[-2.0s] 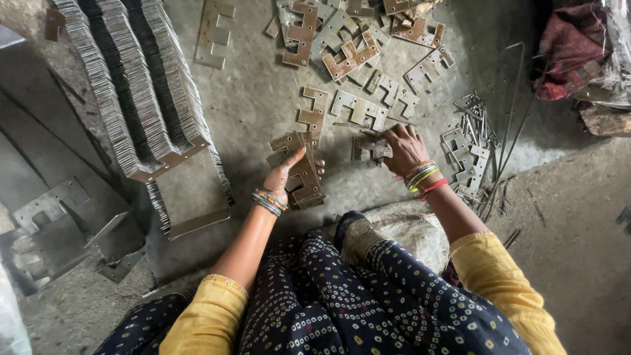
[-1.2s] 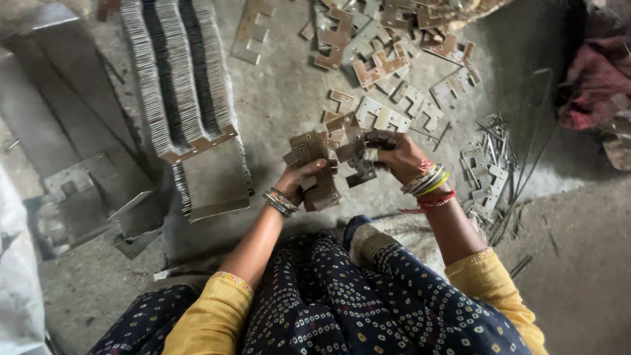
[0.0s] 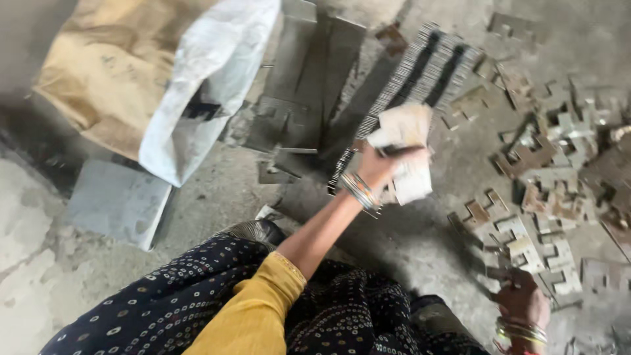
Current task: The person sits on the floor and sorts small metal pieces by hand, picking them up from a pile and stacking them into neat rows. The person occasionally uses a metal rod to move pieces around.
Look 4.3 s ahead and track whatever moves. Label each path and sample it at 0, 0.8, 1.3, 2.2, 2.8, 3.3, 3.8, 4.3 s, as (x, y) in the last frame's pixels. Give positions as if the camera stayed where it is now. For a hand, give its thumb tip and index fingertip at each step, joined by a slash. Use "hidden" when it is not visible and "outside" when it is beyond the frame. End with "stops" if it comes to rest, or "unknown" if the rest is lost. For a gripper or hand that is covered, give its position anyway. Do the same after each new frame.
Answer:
bunch of E-shaped metal plates: (406, 153) (113, 57) (238, 78) (461, 218) (472, 230) (473, 234) (460, 230) (455, 231)
rusty E-shaped metal plate: (564, 213) (564, 213) (564, 213) (564, 213) (564, 213) (564, 213) (554, 217) (555, 243)
grey E-shaped metal plate: (617, 282) (617, 282) (617, 282) (617, 282) (617, 282) (592, 294) hidden hidden
left hand: (416, 156)/(412, 142) (88, 36)/(97, 32) (241, 43)/(246, 36) (471, 197)/(478, 206) (484, 212)/(485, 217) (483, 227)/(482, 228) (469, 225)/(469, 229) (464, 212)/(469, 225)
right hand: (506, 282)/(512, 270) (340, 128)/(336, 67) (564, 231)/(570, 231) (565, 272)/(593, 261) (587, 272)/(591, 251) (606, 304)/(615, 304) (553, 233)/(562, 206) (576, 270)/(564, 234)

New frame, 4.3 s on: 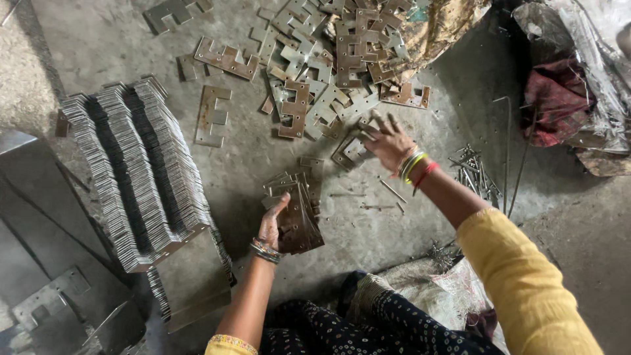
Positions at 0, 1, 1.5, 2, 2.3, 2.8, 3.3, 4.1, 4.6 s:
bunch of E-shaped metal plates: (295, 214) (294, 213) (290, 225) (297, 224) (282, 237) (228, 230) (183, 238) (185, 244) (190, 255)
left hand: (283, 195)/(299, 197) (289, 204)/(296, 201) (282, 214)/(293, 210) (286, 219)/(295, 211) (282, 238)/(287, 217) (203, 269)/(204, 242) (169, 284)/(84, 251) (170, 268)/(102, 230) (240, 295)/(247, 259)
right hand: (380, 151)/(350, 137) (380, 163)/(370, 148) (311, 185)/(297, 171) (362, 203)/(345, 202) (302, 207)/(261, 189) (240, 249)/(230, 211) (218, 250)/(219, 202) (200, 241)/(198, 183) (472, 173)/(474, 167)

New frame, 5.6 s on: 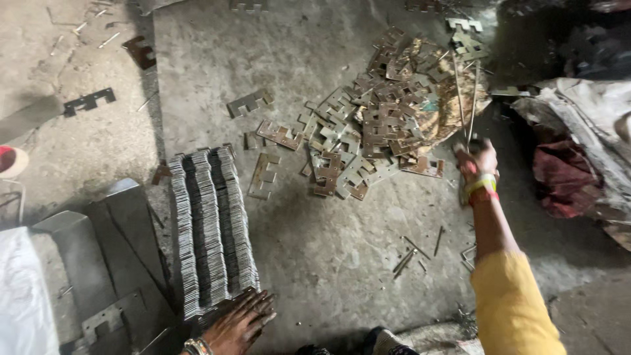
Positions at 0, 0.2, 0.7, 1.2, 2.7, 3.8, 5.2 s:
two-pronged hooked metal rod: (467, 106) (443, 103) (425, 115) (384, 192) (382, 113) (316, 171) (372, 243)
pile of loose E-shaped metal plates: (365, 128) (365, 128) (360, 129) (339, 138) (337, 163) (334, 184) (360, 201)
right hand: (462, 142)/(468, 138) (421, 135)/(429, 128) (405, 160)/(420, 145) (381, 257)/(392, 234) (379, 169)/(386, 151) (360, 215)/(355, 203) (442, 293)/(440, 273)

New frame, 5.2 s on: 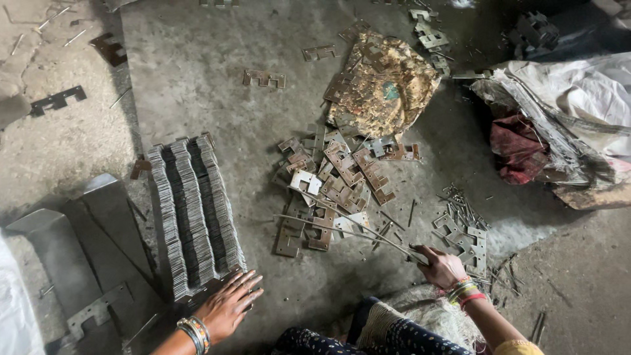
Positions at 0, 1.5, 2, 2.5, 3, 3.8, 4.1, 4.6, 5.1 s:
two-pronged hooked metal rod: (350, 225) (387, 112) (349, 194) (329, 200) (403, 106) (370, 187) (368, 221) (414, 216) (466, 197)
pile of loose E-shaped metal plates: (335, 185) (335, 186) (339, 182) (337, 181) (339, 183) (344, 185) (346, 190) (339, 201) (339, 201)
left hand: (245, 314)/(261, 290) (247, 317)/(263, 292) (249, 313)/(264, 290) (254, 310)/(267, 288) (260, 309)/(272, 287) (268, 332)/(282, 292) (271, 334)/(280, 297) (297, 300)/(301, 268) (306, 260)/(300, 240)
right hand: (417, 263)/(413, 246) (402, 171)/(406, 155) (387, 239)/(376, 221) (380, 250)/(373, 228) (412, 152)/(415, 142) (398, 242)/(402, 218) (402, 278)/(403, 259) (439, 295)/(443, 275) (468, 263)/(475, 240)

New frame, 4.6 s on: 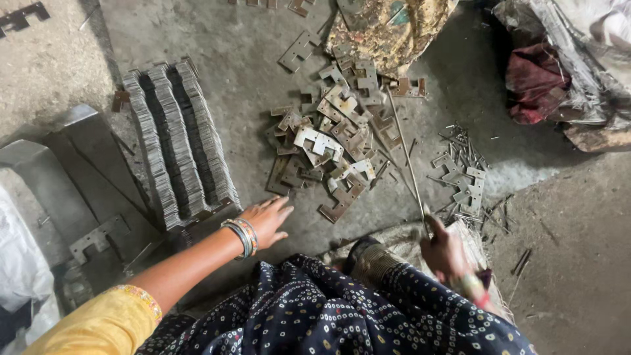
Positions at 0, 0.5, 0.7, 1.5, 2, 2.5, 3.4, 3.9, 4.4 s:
two-pronged hooked metal rod: (407, 158) (463, 139) (454, 137) stops
bunch of E-shaped metal plates: hidden hidden hidden hidden (295, 188) (292, 200) (296, 191) (293, 190) (290, 192)
left hand: (284, 236)/(288, 206) (294, 198)/(288, 178) (293, 168)/(282, 162) (317, 174)/(314, 165) (310, 198)/(285, 180) (296, 189)/(289, 187) (285, 176)/(276, 168) (292, 179)/(281, 173) (264, 170)/(284, 168)
right hand: (423, 234)/(429, 215) (455, 205)/(464, 183) (410, 173)/(415, 150) (379, 157)/(376, 148) (353, 138)/(356, 123) (364, 149)/(367, 129) (340, 149)/(334, 137) (352, 137)/(349, 127) (335, 156)/(331, 132)

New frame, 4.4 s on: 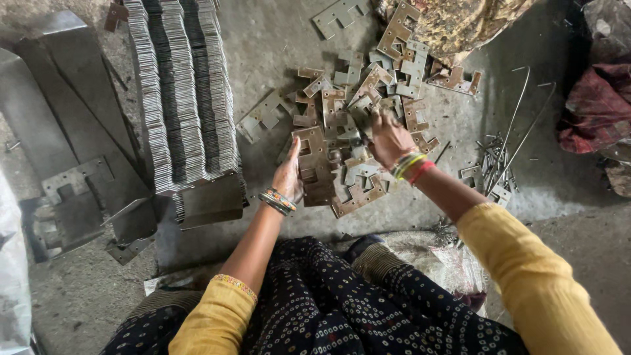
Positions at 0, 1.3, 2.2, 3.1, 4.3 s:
bunch of E-shaped metal plates: (314, 168) (310, 160) (330, 160) (345, 170) (336, 166)
left hand: (294, 138)/(312, 139) (285, 140)/(308, 138) (310, 137)/(317, 127) (334, 153)/(345, 143) (330, 152)/(335, 148)
right hand: (372, 139)/(375, 111) (444, 149)/(444, 136) (432, 116)/(436, 93) (423, 116)/(424, 92) (441, 101)/(425, 110)

